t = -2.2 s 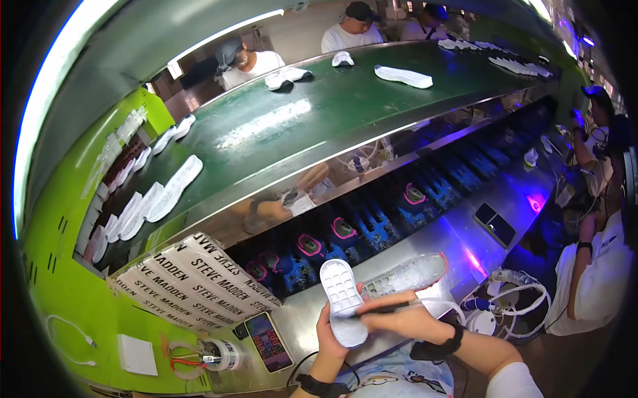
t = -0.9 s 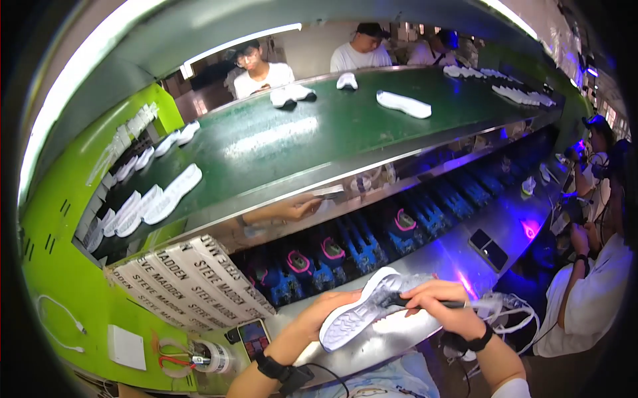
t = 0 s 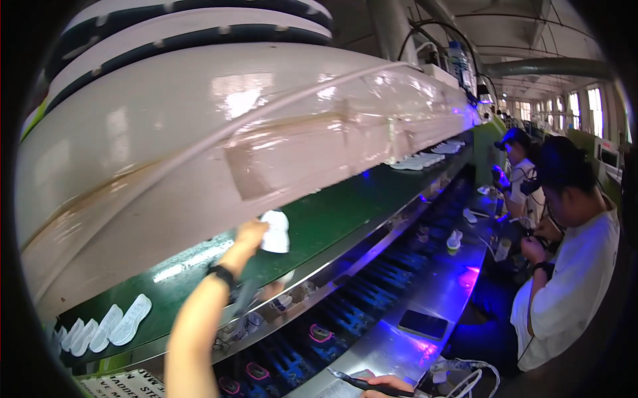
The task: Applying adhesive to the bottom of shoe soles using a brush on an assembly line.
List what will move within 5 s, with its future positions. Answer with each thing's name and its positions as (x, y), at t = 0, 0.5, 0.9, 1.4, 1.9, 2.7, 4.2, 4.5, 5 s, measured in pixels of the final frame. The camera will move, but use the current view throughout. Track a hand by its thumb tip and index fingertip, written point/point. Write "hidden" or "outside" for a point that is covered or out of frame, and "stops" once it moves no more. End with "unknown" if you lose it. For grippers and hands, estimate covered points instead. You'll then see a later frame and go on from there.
white shoe sole: (274, 231) outside outside outside outside outside (125, 349) stops
black glue brush with feed tube: (371, 386) outside outside outside outside outside (371, 386) (370, 389) (360, 392)
left hand: (274, 229)/(269, 231) outside/(298, 394) (335, 384)/(350, 379) outside outside outside outside outside outside
right hand: (372, 392)/(372, 381) outside outside outside outside outside (376, 389)/(366, 386) (376, 390)/(367, 389) (368, 391)/(359, 390)

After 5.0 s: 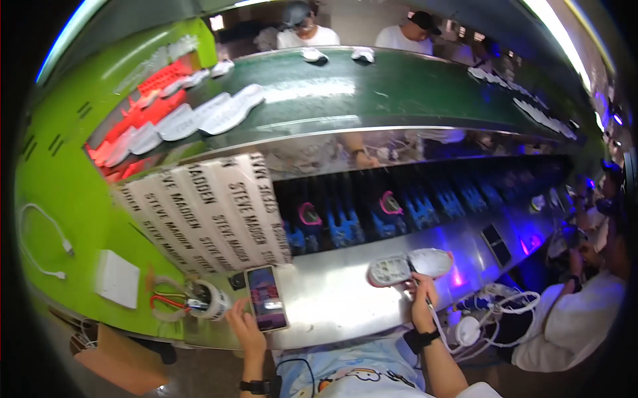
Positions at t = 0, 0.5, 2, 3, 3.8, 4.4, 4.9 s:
black glue brush with feed tube: (418, 280) (428, 278) (433, 278) stops
left hand: (248, 313)/(243, 301) (252, 314)/(253, 307) outside (258, 308)/(254, 296) (265, 309)/(266, 299) (254, 308)/(252, 299) (250, 309)/(247, 303)
right hand: (426, 281)/(417, 277) (437, 285)/(427, 280) stops

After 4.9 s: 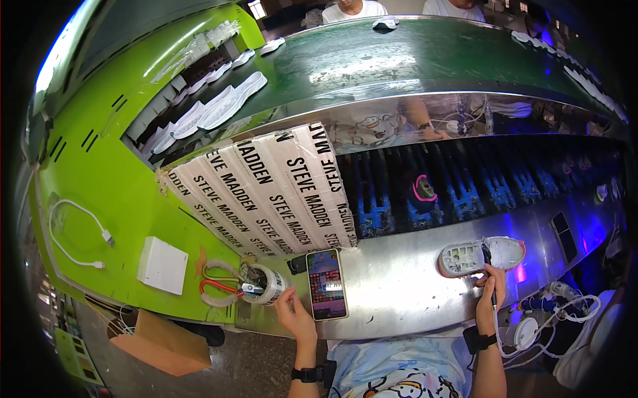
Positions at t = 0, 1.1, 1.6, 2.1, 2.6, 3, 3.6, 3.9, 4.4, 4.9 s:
left hand: (296, 297)/(293, 290) (293, 293)/(296, 289) (292, 287)/(296, 280) (299, 285)/(304, 276) (302, 285)/(305, 276) (302, 286)/(307, 277) (303, 287)/(307, 277) (302, 288)/(306, 279) (317, 291)/(326, 283) (312, 294)/(320, 290)
right hand: (492, 276)/(486, 268) (494, 276)/(487, 268) (494, 275)/(487, 267) (491, 278)/(484, 271) (484, 284)/(484, 277) (481, 286)/(481, 280) (483, 282)/(484, 276) (485, 286)/(485, 279) stops

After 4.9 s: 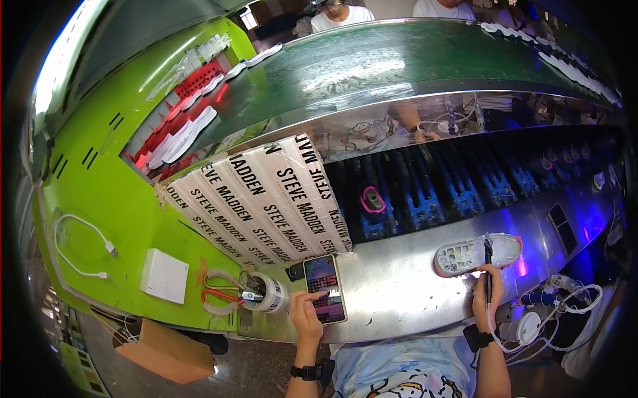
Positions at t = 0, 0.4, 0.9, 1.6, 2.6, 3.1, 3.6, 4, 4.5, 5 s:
left hand: (309, 300)/(317, 296) (309, 303)/(321, 301) (312, 299)/(322, 297) (318, 308)/(326, 306) unknown

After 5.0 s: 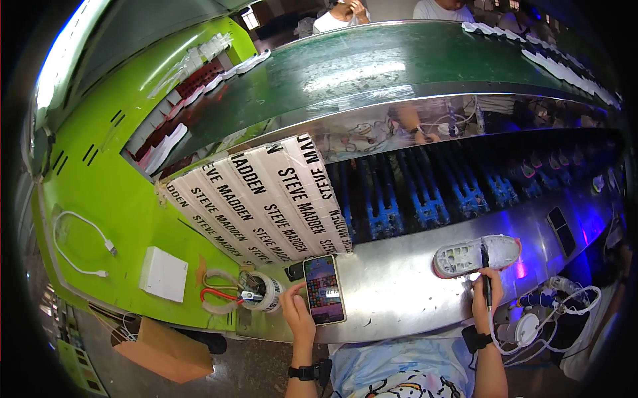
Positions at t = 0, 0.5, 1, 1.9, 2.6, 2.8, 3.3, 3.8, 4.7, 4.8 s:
black glue brush with feed tube: (485, 272) (486, 272) (485, 272) (489, 269) (488, 271) (488, 270) (490, 275) (467, 273) (484, 271) (484, 270)
left hand: (298, 295)/(302, 286) (297, 295)/(302, 286) (297, 295)/(302, 286) (306, 295)/(306, 283) (299, 296)/(298, 283) (298, 294)/(299, 281) (301, 293)/(302, 283) (282, 294)/(285, 285) (294, 297)/(298, 287) (294, 297)/(298, 287)
right hand: (481, 281)/(481, 276) (481, 280)/(481, 274) (481, 280)/(481, 274) (485, 278)/(483, 272) (483, 280)/(483, 272) (482, 281)/(483, 271) (483, 284)/(483, 276) (457, 279)/(461, 268) (479, 281)/(478, 274) (478, 282)/(478, 273)

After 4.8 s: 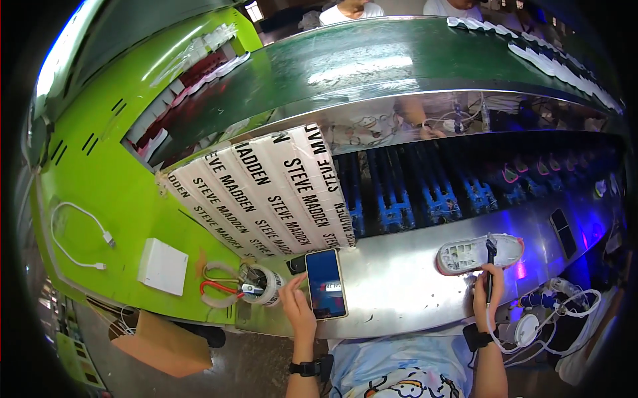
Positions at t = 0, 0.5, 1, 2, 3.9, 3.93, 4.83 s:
left hand: (298, 289)/(302, 278) (299, 289)/(308, 283) (311, 293)/(321, 285) (315, 294)/(321, 283) (305, 295)/(315, 296) (301, 294)/(312, 296) (309, 296)/(318, 294)

